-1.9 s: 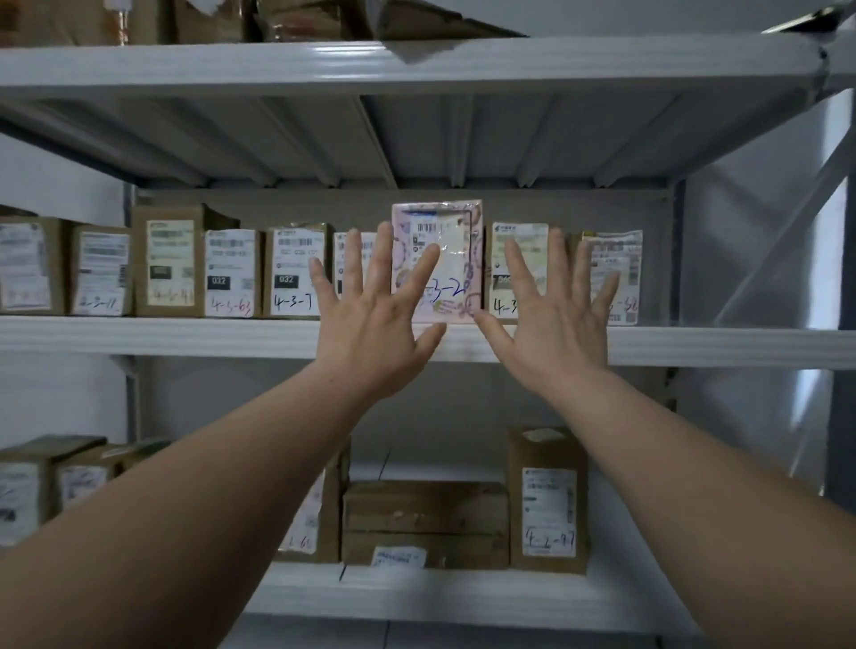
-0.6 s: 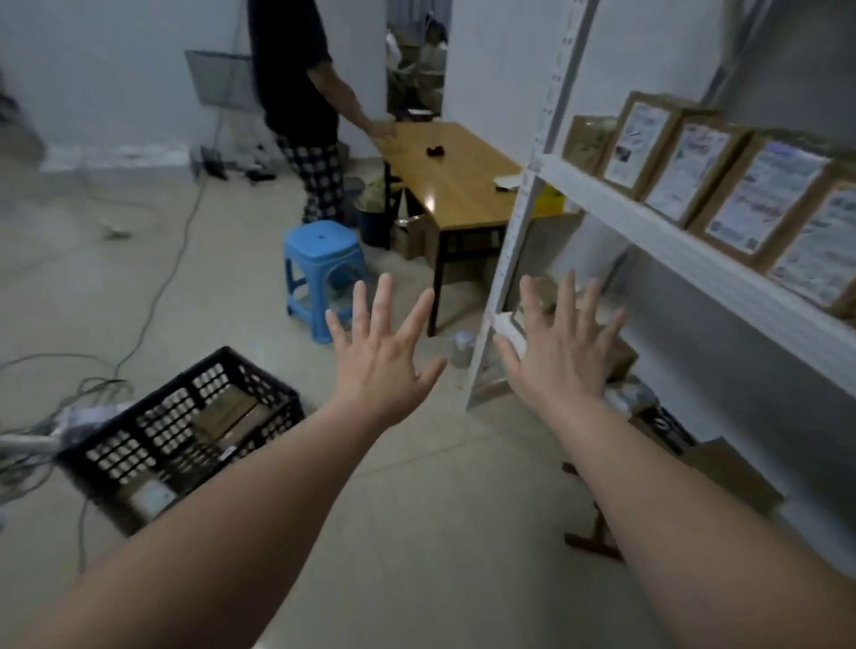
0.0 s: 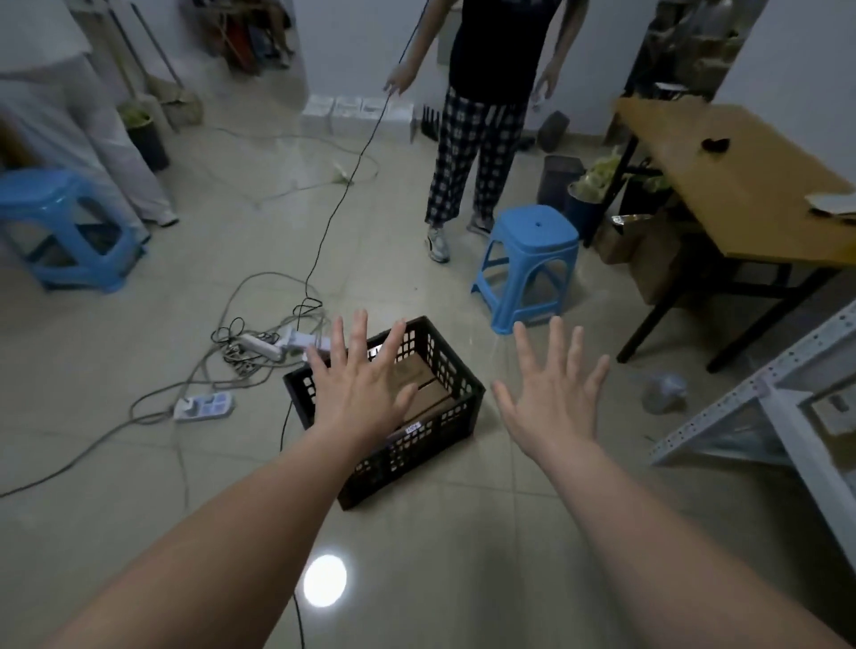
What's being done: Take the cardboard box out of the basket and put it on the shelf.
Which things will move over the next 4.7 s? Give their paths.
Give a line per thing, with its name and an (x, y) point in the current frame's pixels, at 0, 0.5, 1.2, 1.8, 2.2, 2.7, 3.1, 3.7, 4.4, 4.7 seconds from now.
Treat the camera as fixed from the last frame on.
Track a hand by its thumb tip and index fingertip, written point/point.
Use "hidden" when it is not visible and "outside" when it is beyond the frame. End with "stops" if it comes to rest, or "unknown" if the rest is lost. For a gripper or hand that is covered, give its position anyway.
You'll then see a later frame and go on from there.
long cardboard box with white label marked 4-1-22: (338, 437) (338, 437) (338, 437) (338, 437) (337, 436) (343, 410) (358, 353) (402, 262) (469, 245) (504, 275)
left hand: (417, 375)/(399, 311) (320, 351)/(294, 308) (297, 376)/(278, 351) (312, 418)/(310, 407) (313, 422)/(310, 412) (320, 410)/(317, 394) (332, 374)/(333, 329) (380, 295)/(365, 245) (438, 269)/(423, 229) (471, 274)/(479, 262)
right hand: (494, 371)/(523, 315) (372, 338)/(383, 294) (331, 365)/(341, 337) (324, 447)/(337, 418) (327, 456)/(343, 421) (338, 433)/(356, 394) (356, 374)/(357, 333) (420, 277)/(408, 234) (467, 232)/(507, 264) (519, 257)/(548, 276)

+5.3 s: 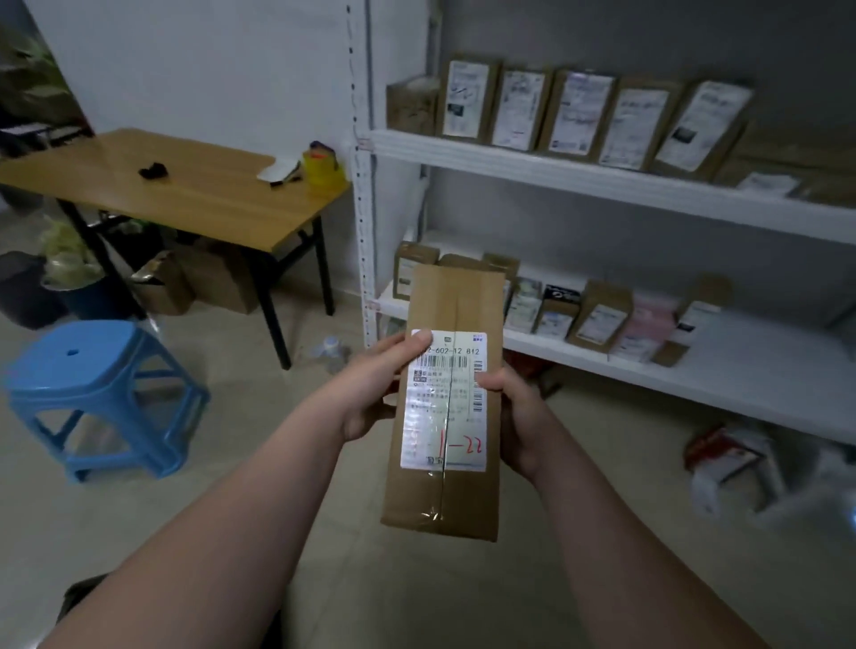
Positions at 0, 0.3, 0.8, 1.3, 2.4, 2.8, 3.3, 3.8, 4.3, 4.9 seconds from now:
long cardboard box with white label marked 4-1-22: (448, 399) (584, 368) (735, 344) (785, 345) (736, 333) (718, 330) (724, 333) (724, 333) (724, 333) hidden
left hand: (433, 334)/(436, 345) (599, 309)/(558, 306) (790, 322)/(749, 283) (798, 306)/(778, 280) (713, 304)/(726, 282) (710, 303)/(725, 280) (721, 304)/(735, 276) (712, 255)/(701, 252) (559, 322)/(540, 271) outside/(138, 612)
right hand: (470, 381)/(456, 358) (624, 348)/(594, 333) (823, 293)/(822, 270) (835, 306)/(853, 277) (769, 328)/(772, 292) (756, 324)/(755, 283) (761, 316)/(765, 273) (735, 267)/(728, 251) (584, 316)/(574, 270) (270, 574)/(206, 498)

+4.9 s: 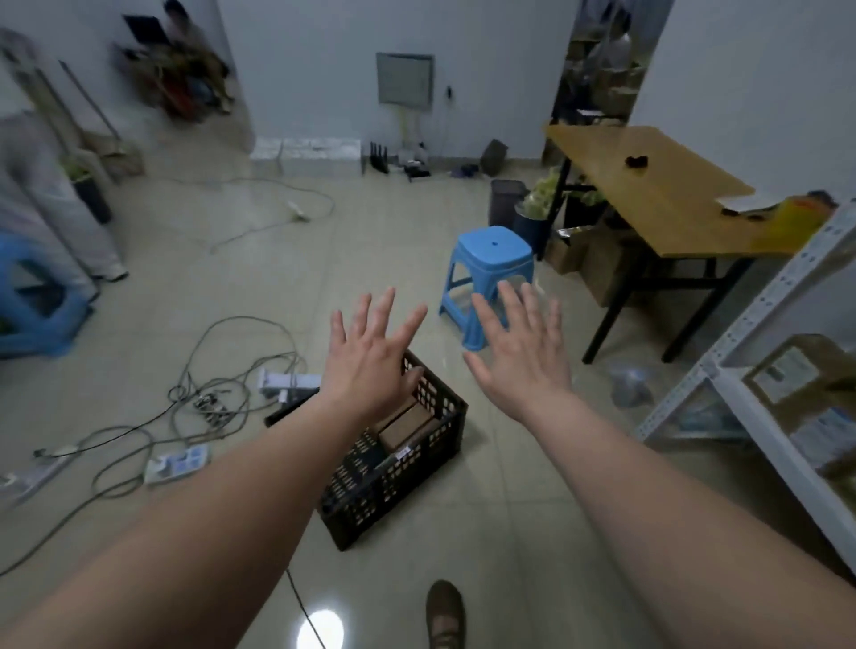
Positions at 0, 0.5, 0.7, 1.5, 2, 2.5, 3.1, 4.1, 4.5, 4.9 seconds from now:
left hand: (426, 359)/(422, 294) (357, 317)/(349, 272) (352, 312)/(342, 272) (345, 310)/(355, 279) (364, 376)/(370, 347) (379, 417)/(377, 390) (383, 430)/(374, 396) (376, 395)/(370, 381) (370, 385)/(374, 395) (377, 385)/(384, 377)
right hand: (462, 344)/(477, 285) (396, 302)/(401, 263) (389, 298)/(393, 264) (383, 315)/(402, 294) (395, 380)/(416, 362) (394, 415)/(408, 397) (394, 421)/(406, 405) (398, 390)/(413, 402) (407, 385)/(394, 392) (399, 382)/(405, 396)

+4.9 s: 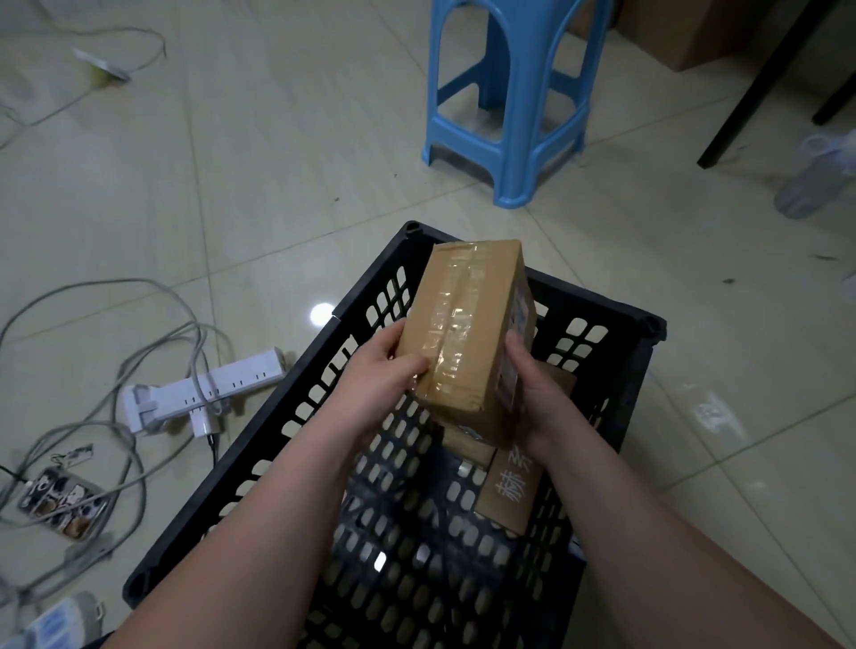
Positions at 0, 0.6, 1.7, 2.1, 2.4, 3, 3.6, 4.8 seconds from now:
wide printed cardboard box with white and blue label: (468, 337) (633, 133) hidden hidden hidden hidden hidden hidden
left hand: (432, 358)/(435, 325) outside/(531, 161) unknown
right hand: (494, 327)/(490, 348) (718, 161)/(720, 196) unknown

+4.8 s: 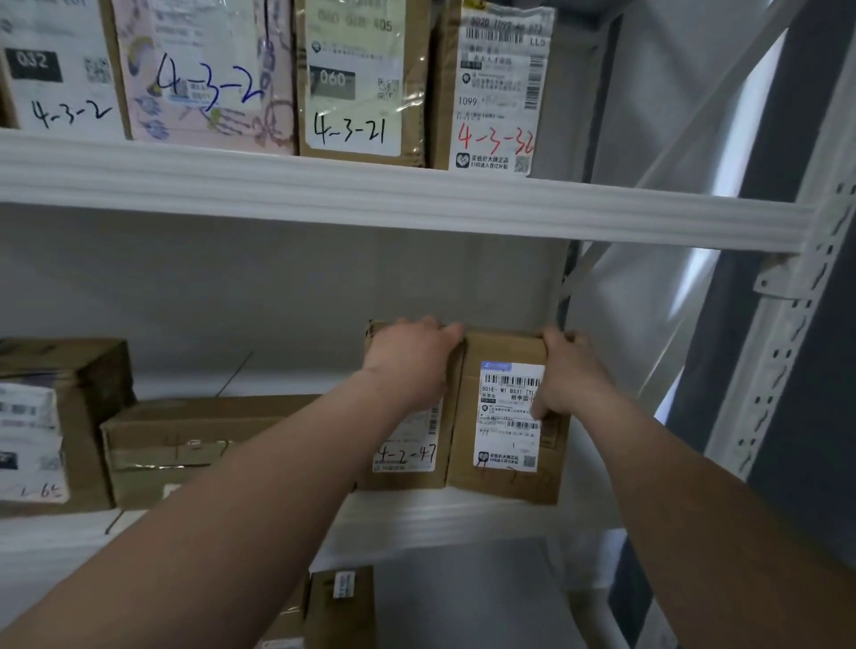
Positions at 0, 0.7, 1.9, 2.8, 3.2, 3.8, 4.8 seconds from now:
left hand: (443, 370)/(453, 331) (445, 376)/(449, 327) (433, 367)/(421, 302) (40, 592)/outside unknown
right hand: (533, 418)/(536, 342) (529, 394)/(518, 328) (459, 363)/(459, 297) (140, 506)/(139, 392) unknown

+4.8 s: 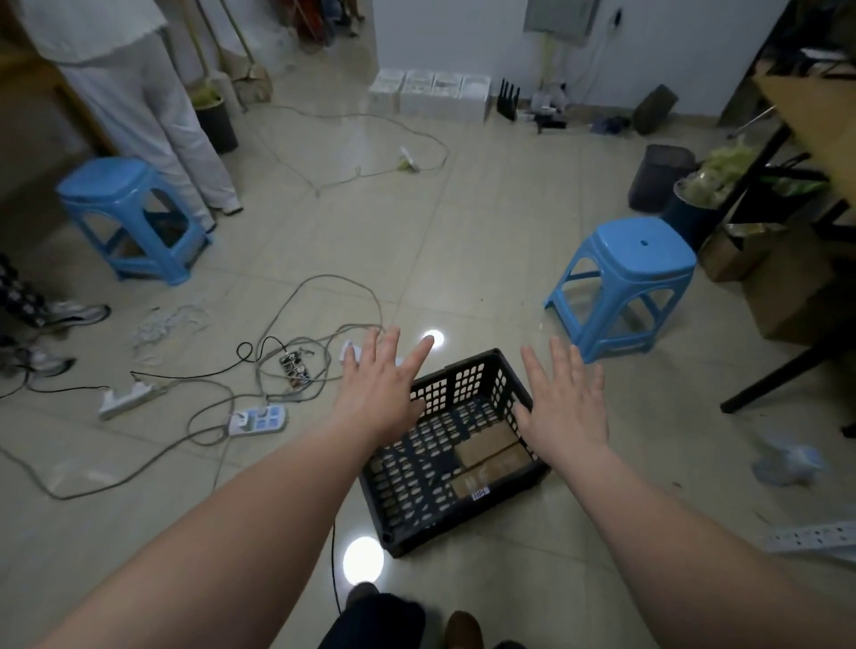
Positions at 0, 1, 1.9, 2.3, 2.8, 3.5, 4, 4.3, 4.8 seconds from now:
plain taped cardboard box: (486, 444) (486, 444) (493, 439) (486, 428) (474, 412) (512, 384) (652, 348) (752, 377) (776, 451)
left hand: (425, 392)/(429, 326) (449, 415)/(458, 378) (479, 462)/(483, 429) (473, 451)/(476, 416) (459, 410)/(462, 401) (500, 381)/(499, 343) (622, 349)/(703, 256) (689, 359)/(771, 280) (671, 375)/(692, 383)
right hand: (512, 394)/(529, 335) (488, 434)/(514, 414) (503, 459)/(511, 444) (499, 457)/(506, 442) (493, 422)/(502, 428) (504, 386)/(548, 387) (622, 395)/(702, 340) (752, 436)/outside (827, 493)/outside

